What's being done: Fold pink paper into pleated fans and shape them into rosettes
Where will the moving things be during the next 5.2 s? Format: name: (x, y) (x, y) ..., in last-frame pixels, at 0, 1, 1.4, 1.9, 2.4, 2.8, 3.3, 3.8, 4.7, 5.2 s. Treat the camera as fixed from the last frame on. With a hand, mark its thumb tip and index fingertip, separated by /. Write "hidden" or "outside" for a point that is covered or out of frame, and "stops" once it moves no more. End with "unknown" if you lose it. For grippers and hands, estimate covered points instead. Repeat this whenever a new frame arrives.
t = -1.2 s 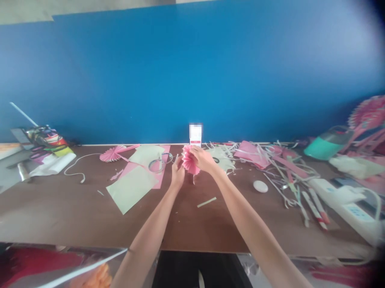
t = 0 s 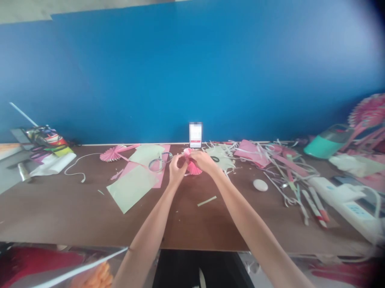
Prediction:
left hand: (188, 160)/(186, 156) (184, 160)/(184, 158) (186, 163)/(189, 160) (179, 158)/(179, 157) (186, 160)/(186, 158) (188, 162)/(188, 160) (184, 164)/(189, 161) (187, 165)/(188, 166) stops
right hand: (192, 159)/(190, 161) (196, 160)/(193, 162) (195, 159)/(188, 159) (202, 148)/(202, 146) (195, 156)/(195, 154) (197, 158)/(197, 156) (199, 160)/(200, 153) (199, 159)/(196, 162) (197, 164)/(194, 166) (194, 165)/(194, 165)

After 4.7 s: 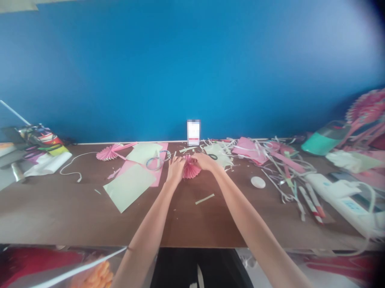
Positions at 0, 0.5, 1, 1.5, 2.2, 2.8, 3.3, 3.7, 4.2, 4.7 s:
pink pleated paper rosette: (190, 166) (190, 166) (190, 166) (190, 167) (190, 168) (190, 168) (189, 158) (184, 153) stops
left hand: (182, 165)/(187, 163) (183, 165)/(188, 164) (182, 165)/(187, 162) (183, 164)/(186, 164) (182, 165)/(185, 164) (182, 165)/(186, 165) (174, 155)/(170, 150) (178, 155)/(182, 152) (180, 155)/(185, 152) (180, 154)/(188, 151)

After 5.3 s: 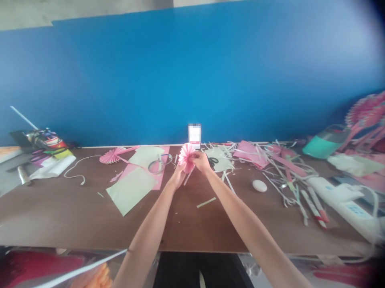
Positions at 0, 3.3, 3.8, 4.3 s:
pink pleated paper rosette: (187, 158) (129, 151) stops
pink paper sheet: (158, 171) (158, 171) (158, 171) (166, 168)
cut pale green paper piece: (147, 156) (147, 156) (147, 156) (156, 157)
left hand: (186, 161)/(191, 156) (178, 161)/(177, 156) (176, 171)/(174, 163) (177, 170)/(174, 168)
right hand: (191, 159)/(189, 157) (171, 154)/(168, 152) (178, 160)/(176, 155) (176, 155)/(180, 149)

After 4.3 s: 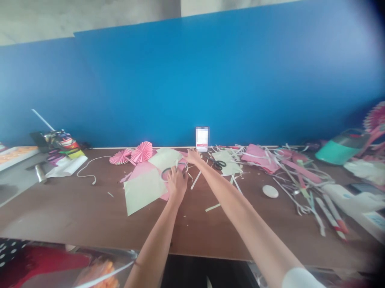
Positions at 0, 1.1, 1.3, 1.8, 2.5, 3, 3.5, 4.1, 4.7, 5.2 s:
pink paper sheet: (174, 170) (187, 157) (204, 155) (230, 154) (218, 160) (212, 159) (217, 166) (214, 172) (213, 177) (214, 178)
thin tape roll: (169, 174) (149, 176) stops
pale green paper sheet: (144, 190) (125, 199) stops
cut pale green paper piece: (165, 159) (156, 157) stops
left hand: (184, 173)/(181, 170) (165, 171)/(164, 169) (169, 169)/(166, 163) (196, 169)/(184, 155) (194, 167)/(195, 164) (191, 170)/(193, 166) unknown
right hand: (183, 157)/(187, 151) (210, 136)/(207, 137) (232, 132)/(229, 134) (259, 121)/(253, 126) (237, 137)/(237, 122) (226, 157)/(216, 154) (227, 145)/(226, 151) (219, 148)/(230, 152) (211, 151)/(212, 149) (211, 152)/(214, 153)

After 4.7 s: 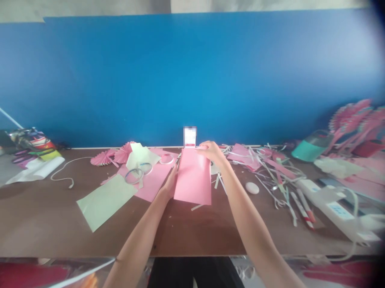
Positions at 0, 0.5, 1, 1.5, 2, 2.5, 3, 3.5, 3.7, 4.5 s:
pink paper sheet: (194, 176) (194, 177) (194, 181) (193, 182) (193, 181) (195, 173) (185, 164) stops
left hand: (176, 164)/(188, 167) (187, 171)/(186, 171) (185, 169)/(185, 170) (186, 167)/(189, 169) (185, 166)/(188, 169) (186, 169)/(189, 173) (177, 165)/(178, 173) stops
right hand: (197, 150)/(199, 148) (197, 152)/(200, 152) (196, 154)/(196, 156) (194, 154)/(196, 157) (195, 153)/(194, 155) (200, 146)/(200, 145) (189, 154)/(197, 137) (193, 154)/(199, 137) (194, 154)/(200, 137) (197, 152)/(198, 140)

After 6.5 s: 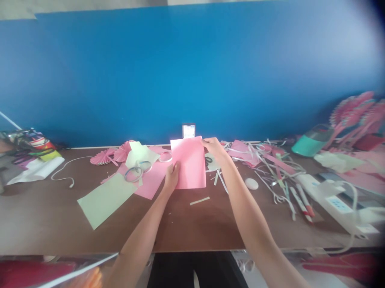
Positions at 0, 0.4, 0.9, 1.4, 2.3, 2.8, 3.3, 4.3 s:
pink paper sheet: (189, 163) (190, 165) (187, 161) (184, 161) (183, 159) (182, 159) (180, 158) (176, 157)
left hand: (179, 162)/(181, 169) (180, 163)/(183, 167) (177, 162)/(178, 170) (174, 161)/(175, 170) (173, 160)/(175, 168) (172, 160)/(175, 167) (170, 160)/(174, 167) (167, 160)/(170, 165)
right hand: (201, 141)/(207, 147) (202, 140)/(208, 146) (198, 141)/(198, 146) (192, 145)/(194, 151) (190, 153)/(192, 157) (190, 156)/(194, 160) (190, 161)/(195, 164) (193, 167)/(196, 168)

